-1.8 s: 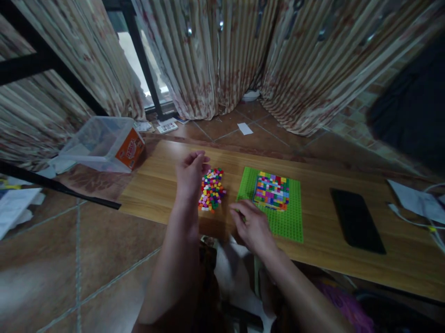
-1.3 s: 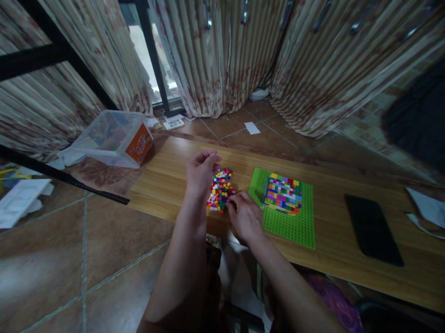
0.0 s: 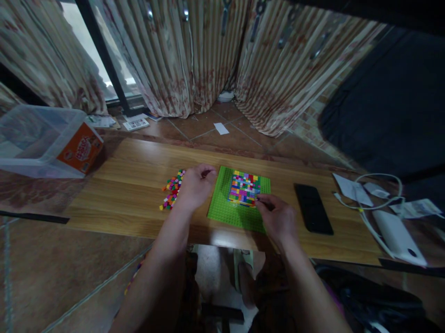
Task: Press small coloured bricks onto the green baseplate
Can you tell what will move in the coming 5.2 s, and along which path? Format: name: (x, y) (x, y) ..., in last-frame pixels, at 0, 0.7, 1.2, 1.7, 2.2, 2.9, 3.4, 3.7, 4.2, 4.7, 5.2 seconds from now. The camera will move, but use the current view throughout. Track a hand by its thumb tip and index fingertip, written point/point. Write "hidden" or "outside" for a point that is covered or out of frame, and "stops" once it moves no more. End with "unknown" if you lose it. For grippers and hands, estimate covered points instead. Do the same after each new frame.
small white brick: hidden hidden hidden hidden (196, 193) (243, 201) (260, 201) (258, 199) (258, 201) hidden hidden
left hand: (215, 173)/(219, 176) (232, 189)/(232, 189) (233, 191)/(232, 189) (185, 157)/(187, 158) (185, 158)/(184, 159) (211, 171)/(214, 173) (228, 184)/(230, 188) (229, 185)/(231, 190) (234, 191)/(234, 195) (228, 187)/(231, 192) (174, 156)/(175, 158)
right hand: (258, 200)/(256, 198) (254, 198)/(258, 197) (258, 197)/(259, 198) (222, 201)/(215, 198) (201, 194)/(194, 194) (244, 203)/(241, 201) (260, 201)/(260, 201) (258, 201)/(259, 200) (258, 201)/(261, 201) (264, 198)/(267, 198) (204, 216)/(200, 214)

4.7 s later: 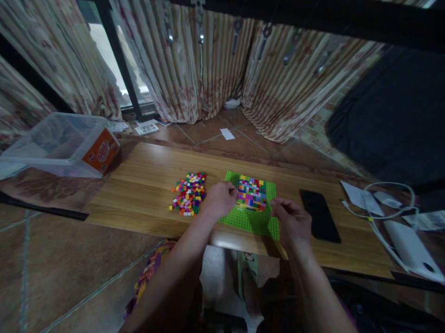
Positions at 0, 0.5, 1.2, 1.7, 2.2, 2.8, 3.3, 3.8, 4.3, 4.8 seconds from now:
small red brick: hidden hidden (195, 215) (257, 207) (262, 206) (263, 207) (259, 206) (261, 208) hidden hidden
left hand: (234, 191)/(238, 196) (186, 159)/(186, 161) (189, 161)/(188, 163) (215, 173)/(216, 176) (235, 194)/(236, 195) (235, 196)/(235, 195) (240, 197)/(239, 202) (239, 197)/(238, 201) (224, 179)/(229, 184) (187, 160)/(188, 161)
right hand: (269, 202)/(272, 202) (211, 217)/(207, 215) (197, 214)/(197, 216) (257, 206)/(254, 204) (263, 207)/(261, 206) (263, 205)/(265, 208) (259, 205)/(264, 208) (260, 206)/(267, 206) (240, 210)/(240, 209) (201, 214)/(195, 208)

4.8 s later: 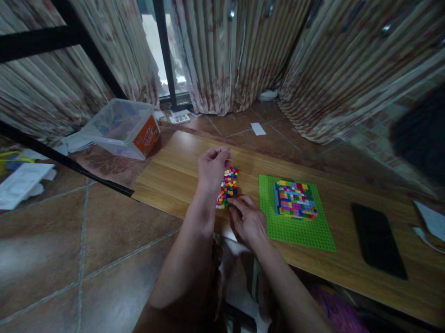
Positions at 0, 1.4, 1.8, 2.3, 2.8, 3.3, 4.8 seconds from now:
small dark green brick: (229, 203) (277, 196) (314, 202) (321, 212) (317, 211) (321, 212) hidden
left hand: (229, 151)/(229, 152) (281, 190)/(270, 204) (277, 189)/(266, 202) (246, 188)/(242, 194) (263, 189)/(258, 193) (272, 195)/(268, 196) (287, 180)/(286, 172)
right hand: (232, 208)/(226, 201) (282, 201)/(276, 200) (324, 202)/(322, 202) (329, 214)/(321, 210) (320, 215)/(316, 214) (323, 214)/(319, 214) (322, 211)/(318, 214)

